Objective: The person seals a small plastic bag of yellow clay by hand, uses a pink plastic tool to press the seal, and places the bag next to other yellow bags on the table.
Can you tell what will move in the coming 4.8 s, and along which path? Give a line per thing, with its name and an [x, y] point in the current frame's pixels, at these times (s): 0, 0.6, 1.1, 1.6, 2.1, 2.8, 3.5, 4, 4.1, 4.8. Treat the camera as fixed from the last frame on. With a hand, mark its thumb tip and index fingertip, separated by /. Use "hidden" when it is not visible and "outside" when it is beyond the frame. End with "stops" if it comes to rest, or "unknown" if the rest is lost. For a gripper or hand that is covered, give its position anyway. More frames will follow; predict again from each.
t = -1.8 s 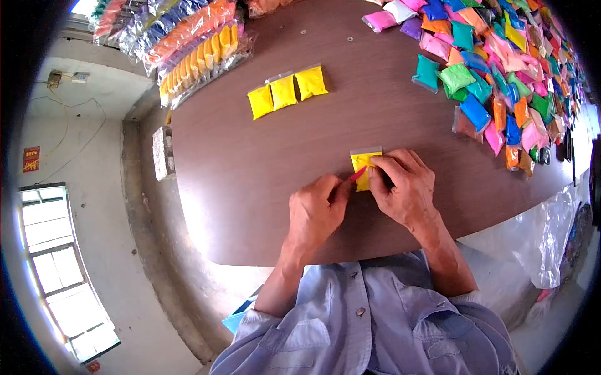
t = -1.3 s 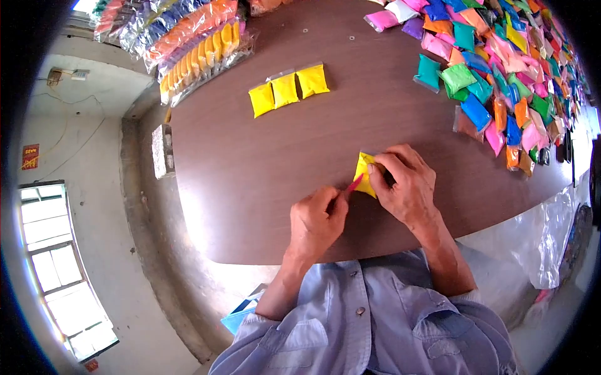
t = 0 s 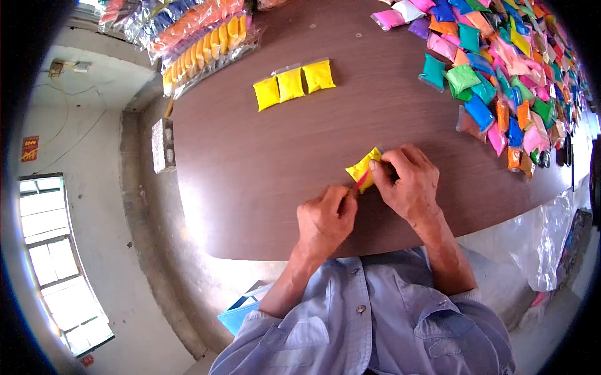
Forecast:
pink plastic clay knife: [357, 187] [339, 179] [330, 170] [326, 165] [334, 178] [338, 158] [354, 172] [350, 175] [337, 167] [342, 166]
left hand: [349, 192]/[345, 197] [333, 187]/[330, 190] [326, 176]/[321, 181] [324, 171]/[320, 174] [330, 183]/[325, 186] [334, 163]/[328, 164] [345, 172]/[338, 177] [339, 176]/[334, 180] [334, 172]/[329, 175] [339, 174]/[331, 178]
right hand: [379, 163]/[389, 162] [375, 170]/[381, 164] [372, 170]/[380, 165] [372, 172]/[379, 164] [371, 170]/[378, 162] [366, 189]/[368, 175] [365, 186]/[368, 173] [365, 186]/[370, 172] [366, 185]/[370, 172] [366, 181]/[371, 166]

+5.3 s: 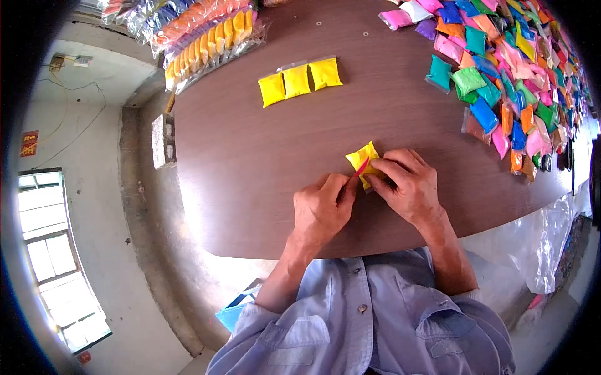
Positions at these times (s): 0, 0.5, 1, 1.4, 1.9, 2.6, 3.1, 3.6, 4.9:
small bag of yellow clay: [365, 164] [366, 167] [366, 170] [366, 172] [368, 171] [366, 171] [364, 170] [364, 169] [357, 178]
pink plastic clay knife: [357, 174] [335, 165] [344, 170] [350, 177] [339, 170] [354, 181] [354, 184] [336, 178] [307, 184]
left hand: [350, 180]/[343, 185] [332, 171]/[327, 176] [339, 178]/[333, 183] [344, 180]/[338, 185] [338, 177]/[331, 184] [346, 186]/[339, 190] [346, 191]/[340, 197] [329, 183]/[325, 189] [355, 186]/[345, 185]
right hand: [373, 176]/[376, 164] [377, 174]/[371, 164] [372, 180]/[376, 165] [374, 176]/[379, 167] [374, 175]/[379, 166] [373, 175]/[383, 165] [377, 173]/[384, 165] [374, 175]/[381, 162] [367, 176]/[364, 172]

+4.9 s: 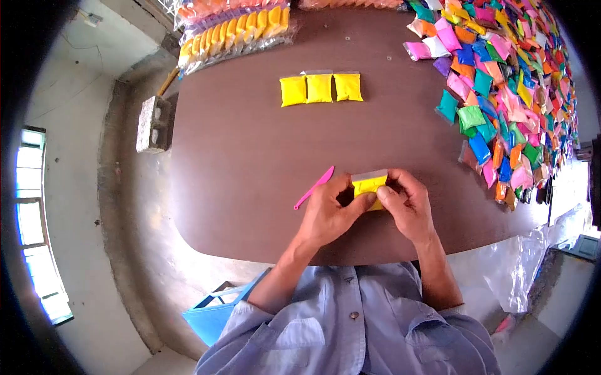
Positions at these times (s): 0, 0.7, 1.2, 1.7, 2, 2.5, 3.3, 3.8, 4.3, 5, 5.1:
small bag of yellow clay: [371, 189] [381, 188] [384, 147] [402, 132] [400, 124] [398, 127] [398, 138] [397, 137] [397, 135] [393, 129] [393, 129]
left hand: [368, 196]/[357, 195] [378, 202]/[372, 197] [378, 156]/[374, 159] [394, 144]/[393, 140] [391, 139]/[392, 136] [386, 136]/[387, 128] [385, 133]/[388, 133] [394, 137]/[394, 129] [388, 131]/[390, 130] [392, 139]/[388, 128] [394, 138]/[391, 127]
right hand: [382, 189]/[377, 185] [391, 188]/[385, 178] [393, 147]/[385, 140] [408, 129]/[398, 122] [413, 126]/[403, 121] [416, 127]/[406, 128] [410, 130]/[402, 128] [413, 127]/[406, 124] [410, 133]/[403, 131] [409, 131]/[401, 124] [408, 132]/[401, 126]

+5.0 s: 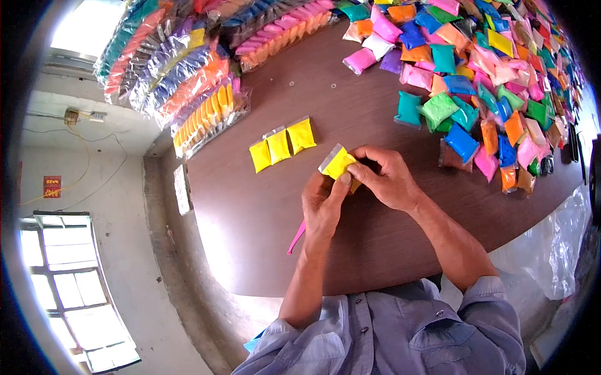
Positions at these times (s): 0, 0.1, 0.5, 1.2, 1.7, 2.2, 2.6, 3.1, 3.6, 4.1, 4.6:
small bag of yellow clay: [340, 168] [339, 169] [343, 172] [346, 177] [342, 177] [339, 170] [335, 169] [336, 166] [341, 163] [344, 179] [347, 189]
left hand: [344, 176]/[340, 165] [343, 177]/[341, 165] [340, 178]/[338, 168] [335, 176]/[338, 171] [333, 178]/[336, 170] [334, 177]/[331, 169] [336, 176]/[333, 167] [339, 175]/[337, 163] [345, 177]/[343, 168] [340, 186]/[339, 180] [340, 190]/[337, 186]
right hand: [350, 168]/[346, 160] [351, 168]/[347, 162] [349, 167]/[348, 164] [347, 168]/[347, 164] [348, 168]/[346, 164] [348, 169]/[349, 163] [347, 170]/[347, 162] [347, 167]/[346, 160] [351, 166]/[348, 159] [346, 178]/[344, 174] [349, 170]/[346, 171]

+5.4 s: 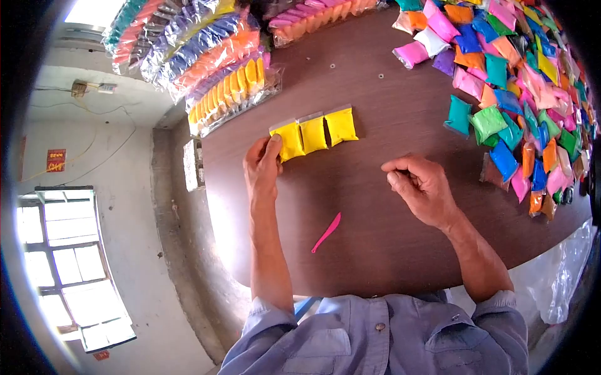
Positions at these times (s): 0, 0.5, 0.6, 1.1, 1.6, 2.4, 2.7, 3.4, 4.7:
small bag of yellow clay: [545, 64] [545, 64] [545, 64] [545, 64] [545, 64] [544, 76] [545, 93] [406, 162] [383, 171]
left hand: [276, 136]/[281, 139] [275, 135]/[275, 136] [271, 138]/[272, 137] [397, 82]/[389, 76] [525, 86]/[519, 73] [550, 89]/[551, 73] [549, 101]/[554, 88] [410, 174]/[416, 134] [383, 184]/[377, 186]
right hand: [392, 177]/[389, 170] [392, 178]/[389, 171] [391, 178]/[387, 172] [398, 163]/[392, 160] [400, 173]/[393, 165] [418, 192]/[405, 147] [416, 191]/[407, 152] [425, 136]/[398, 152] [404, 179]/[395, 170]

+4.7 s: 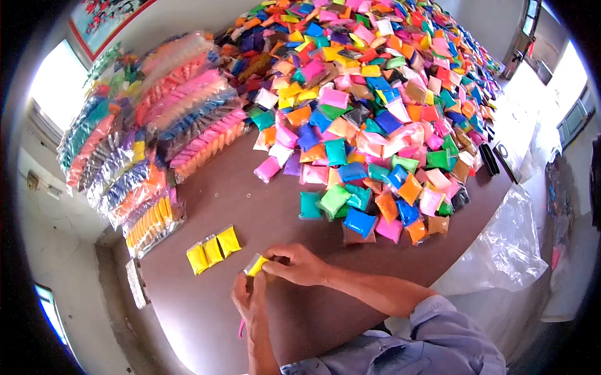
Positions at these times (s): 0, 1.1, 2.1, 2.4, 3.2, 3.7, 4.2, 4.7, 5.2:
small bag of yellow clay: [256, 266] [275, 272] [273, 271] [271, 277] [269, 278] [265, 277] [267, 279] [266, 272] [265, 280]
left hand: [259, 275]/[257, 277] [270, 274]/[269, 273] [263, 274]/[263, 275] [263, 273]/[264, 278] [259, 272]/[261, 270] [259, 272]/[260, 268] [255, 273]/[257, 271] stops
right hand: [265, 268]/[262, 264] [280, 262]/[280, 258] [277, 263]/[278, 258] [272, 271]/[273, 265] [269, 276]/[271, 270] [269, 277]/[271, 271] [271, 279]/[270, 271] [269, 274]/[273, 266] [267, 279]/[268, 271]

